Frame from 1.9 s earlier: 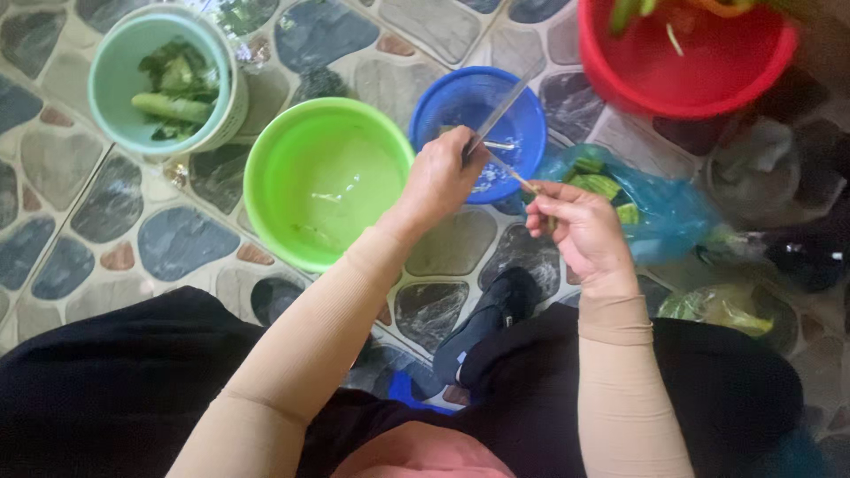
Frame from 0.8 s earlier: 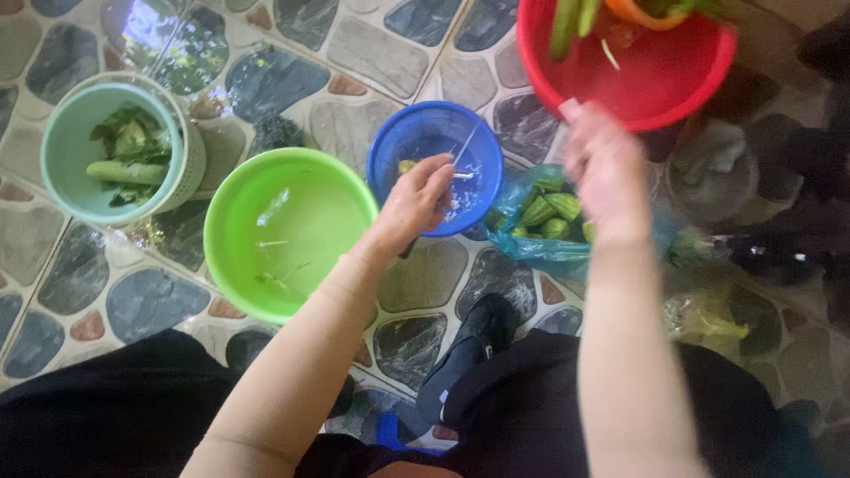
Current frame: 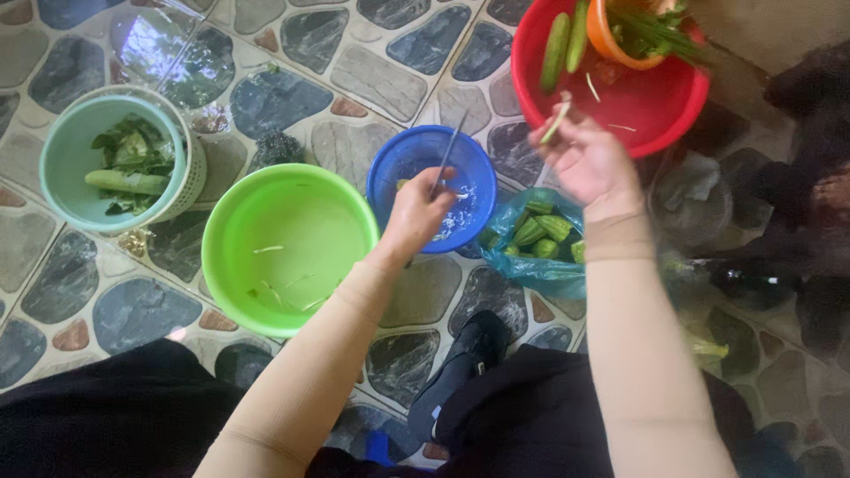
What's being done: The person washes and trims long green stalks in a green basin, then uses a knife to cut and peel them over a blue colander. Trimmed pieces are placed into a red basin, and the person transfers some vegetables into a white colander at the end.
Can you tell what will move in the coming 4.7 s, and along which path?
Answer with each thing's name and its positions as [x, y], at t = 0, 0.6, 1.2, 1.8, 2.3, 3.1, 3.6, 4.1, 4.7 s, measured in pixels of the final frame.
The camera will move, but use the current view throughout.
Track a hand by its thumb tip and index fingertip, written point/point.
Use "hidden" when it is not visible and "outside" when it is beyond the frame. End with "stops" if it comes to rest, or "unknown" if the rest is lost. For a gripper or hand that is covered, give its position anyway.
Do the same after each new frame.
black-handled knife: [440, 174] [443, 189] [425, 185] [247, 225] [151, 261] [362, 203] [402, 195] [414, 199] [431, 188]
curved pale stalk piece: [554, 123] [446, 172] [503, 209] hidden hidden [567, 77] stops
yellow-green stalk piece: hidden hidden hidden hidden [273, 312] [398, 195] [436, 186] [422, 201] [469, 191]
left hand: [450, 191]/[451, 175] [445, 202]/[441, 204] [433, 196]/[425, 195] [258, 233]/[257, 224] [169, 254]/[165, 241] [378, 224]/[376, 218] [416, 211]/[417, 208] [420, 208]/[417, 205] [442, 213]/[436, 200]
right hand: [566, 120]/[561, 106] [458, 192]/[452, 184] [521, 225]/[507, 215] [496, 158]/[492, 155] [315, 312]/[315, 314] [397, 194]/[396, 197] [438, 192]/[434, 194] [441, 214]/[428, 208] [473, 205]/[467, 199]

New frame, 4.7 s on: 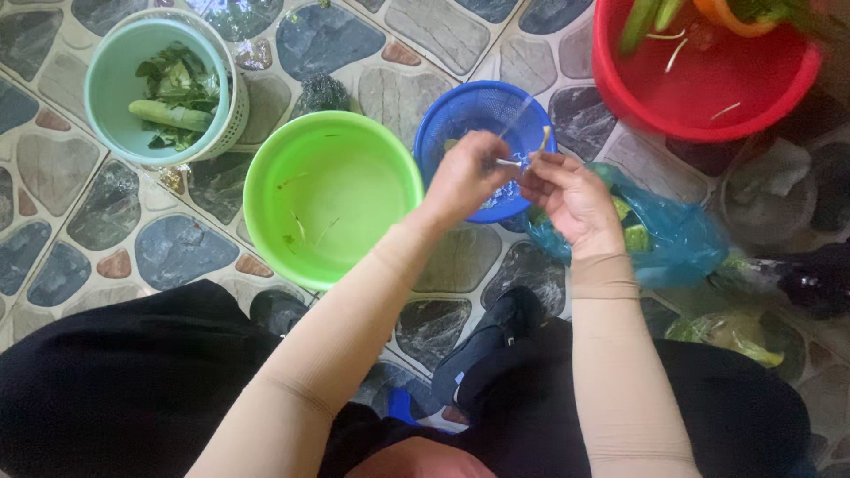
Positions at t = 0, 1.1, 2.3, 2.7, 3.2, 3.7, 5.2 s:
black-handled knife: [499, 139] [498, 154] [505, 145] [512, 154] [466, 129] [456, 145] [266, 114]
yellow-green stalk piece: [539, 147] [537, 156] [529, 142] [508, 149] [528, 167] [515, 170] hidden
left hand: [507, 167]/[502, 153] [513, 169]/[514, 176] [521, 170]/[513, 165] [510, 166]/[502, 163] [472, 146]/[466, 147] [483, 161]/[483, 156] [296, 107]/[287, 90]
right hand: [539, 164]/[533, 157] [547, 150]/[535, 150] [535, 150]/[529, 154] [523, 167]/[511, 163] [549, 180]/[532, 172] [533, 175]/[515, 169] [381, 215]/[392, 220]

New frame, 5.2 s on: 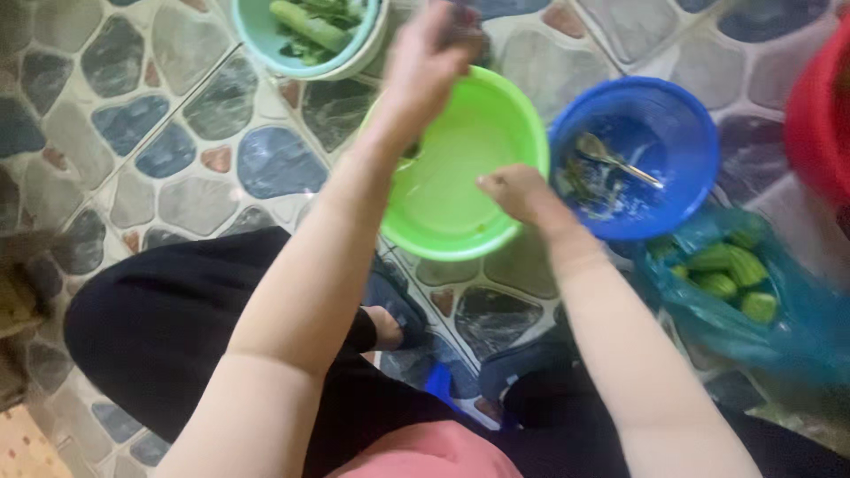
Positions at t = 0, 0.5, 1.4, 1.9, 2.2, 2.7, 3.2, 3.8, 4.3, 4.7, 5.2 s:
black-handled knife: [445, 40] [328, 60] [610, 115] [483, 87] [329, 47] [342, 58] [612, 162] [706, 193] [730, 193] [715, 189] [704, 179]
slender light green stalk piece: hidden hidden [752, 168] hidden hidden hidden outside stops
left hand: [481, 42]/[477, 19] [352, 62]/[356, 61] [637, 144]/[636, 139] [513, 90]/[497, 55] [361, 43]/[345, 18] [368, 57]/[363, 40] [607, 178]/[615, 145] [703, 212]/[707, 173] [725, 212]/[720, 174] [734, 175]/[729, 183] [728, 176]/[729, 159]
right hand: [495, 182]/[501, 190] [411, 161]/[413, 163] [833, 190]/[824, 180] outside/[842, 94] [442, 121]/[436, 117] [467, 173]/[466, 172] [619, 177]/[611, 161] [706, 193]/[698, 178] [731, 194]/[727, 183] [735, 189]/[739, 184] [766, 191]/[773, 170]

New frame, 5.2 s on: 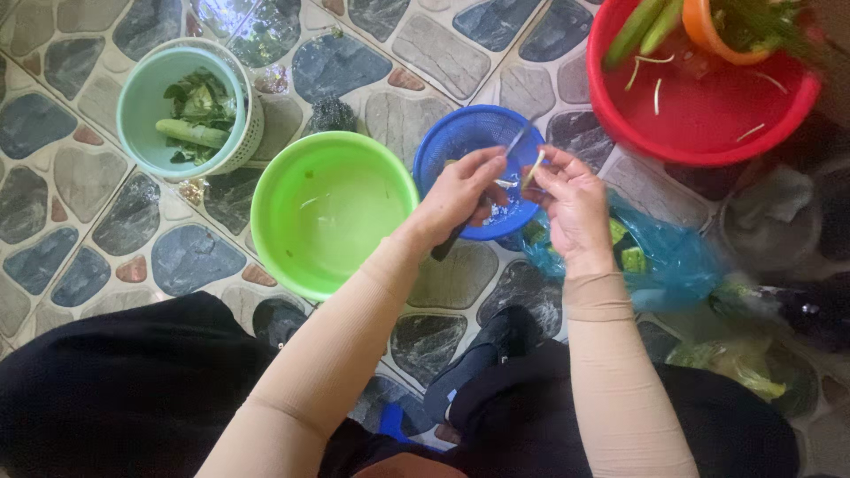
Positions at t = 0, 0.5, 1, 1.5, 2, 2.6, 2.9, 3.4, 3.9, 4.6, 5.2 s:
black-handled knife: [494, 170] [507, 183] [505, 185] [500, 187] [443, 224] [220, 192] [48, 229] [286, 200] [465, 195] [507, 187] [485, 174]
short green stalk piece: [533, 169] [528, 169] [525, 172] [533, 167] [673, 112] stops
thin whitish stalk strip: hidden hidden hidden hidden hidden hidden hidden [392, 192] [474, 180] [512, 190] [542, 199]
left hand: [501, 163]/[509, 152] [510, 163]/[531, 159] [509, 163]/[531, 164] [502, 165]/[520, 159] [471, 184]/[471, 196] [289, 150]/[285, 141] [85, 187]/[88, 195] [306, 207]/[309, 201] [465, 212]/[451, 211] [518, 192]/[513, 190] [490, 189]/[484, 172]
right hand: [541, 167]/[541, 151] [537, 169]/[534, 156] [537, 171]/[532, 156] [546, 167]/[543, 160] [692, 143]/[689, 139] [417, 214]/[414, 205] [360, 231]/[361, 224] [396, 191]/[394, 189] [480, 206]/[475, 195] [539, 214]/[531, 200] [549, 216]/[547, 196]

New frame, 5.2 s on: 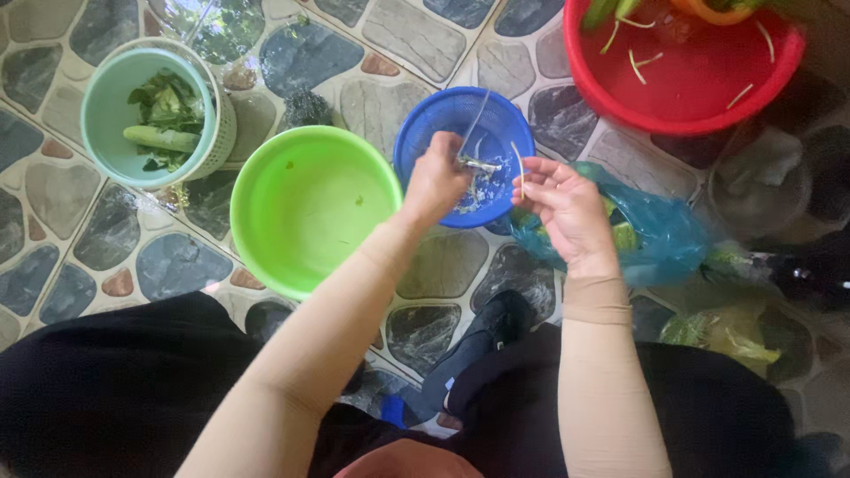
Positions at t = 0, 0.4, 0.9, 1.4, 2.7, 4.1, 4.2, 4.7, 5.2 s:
black-handled knife: [461, 150] [476, 163] [468, 159] [476, 164] [448, 146] [466, 160] [466, 155] [311, 215] [252, 258]
green plastic basin: [317, 212] [317, 212] [317, 212] [317, 212] [317, 212] [317, 212] [317, 212] [317, 212] [326, 238]
thin whitish stalk strip: [519, 170] [501, 163] [511, 161] [498, 158] [519, 169] hidden hidden hidden hidden
left hand: [467, 165]/[460, 149] [500, 175]/[500, 173] [479, 163]/[469, 163] [498, 170]/[498, 167] [464, 148]/[452, 152] [473, 164]/[460, 159] [466, 164]/[455, 147] [319, 221]/[309, 203] [266, 264]/[249, 260]
right hand: [527, 186]/[525, 166] [509, 189]/[513, 166] [513, 183]/[524, 158] [505, 181]/[514, 156] [525, 191]/[523, 164] [656, 101]/[654, 102] [669, 106]/[672, 99] [378, 242]/[368, 236] [404, 256]/[413, 231]

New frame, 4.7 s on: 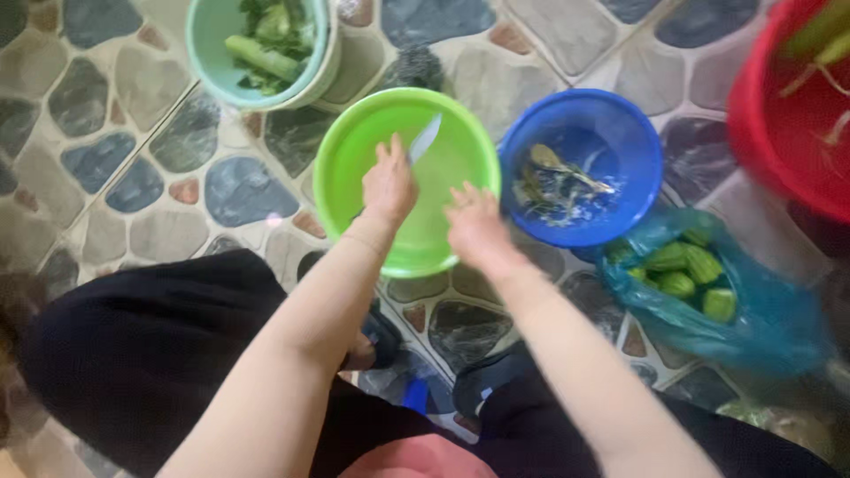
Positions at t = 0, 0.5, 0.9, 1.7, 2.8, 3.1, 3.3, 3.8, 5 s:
black-handled knife: [402, 162] [333, 187] [367, 174] [399, 147] [518, 110] [559, 95] [727, 127] [811, 29] outside
green plastic basin: [406, 182] [414, 193] [493, 232] [519, 7] [621, 48] [669, 66] [667, 75] stops
left hand: [409, 170]/[404, 148] [345, 198]/[329, 187] [374, 200]/[370, 166] [411, 94]/[420, 97] [536, 82]/[502, 62] [570, 123]/[544, 84] [713, 128]/[764, 75] outside outside/[831, 167]
right hand: [465, 214]/[456, 204] [482, 235]/[499, 211] [594, 272]/[616, 251] outside outside outside outside outside outside

